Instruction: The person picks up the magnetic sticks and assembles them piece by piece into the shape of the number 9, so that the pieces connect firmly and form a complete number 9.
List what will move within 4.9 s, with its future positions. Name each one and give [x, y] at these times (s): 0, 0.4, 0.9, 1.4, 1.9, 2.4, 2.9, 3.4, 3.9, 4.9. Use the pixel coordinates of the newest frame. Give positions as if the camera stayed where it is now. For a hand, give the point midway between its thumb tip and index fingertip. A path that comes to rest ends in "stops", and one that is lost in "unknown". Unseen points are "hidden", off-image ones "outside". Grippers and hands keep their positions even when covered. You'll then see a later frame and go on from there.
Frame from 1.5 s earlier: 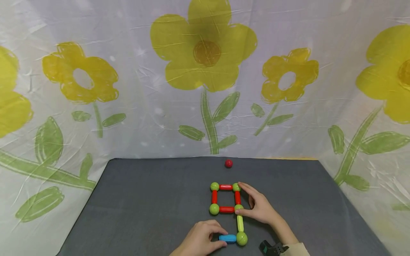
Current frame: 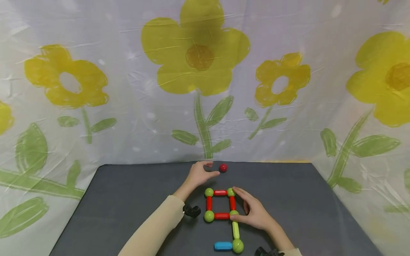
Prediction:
red magnetic ball: [223, 168] [224, 167] [223, 167] [222, 165] [213, 185] [206, 228] [209, 243] stops
left hand: [211, 167] [217, 164] [219, 166] [218, 164] [209, 184] [203, 226] [205, 240] stops
right hand: [226, 199] [226, 199] [226, 199] [226, 199] [226, 200] [226, 200] [226, 199] [227, 201] [225, 239] [220, 246]

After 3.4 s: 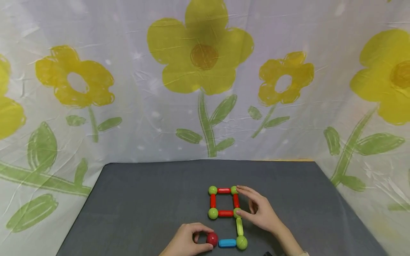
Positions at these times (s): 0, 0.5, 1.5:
right hand: [230, 199] [228, 236] [224, 242]

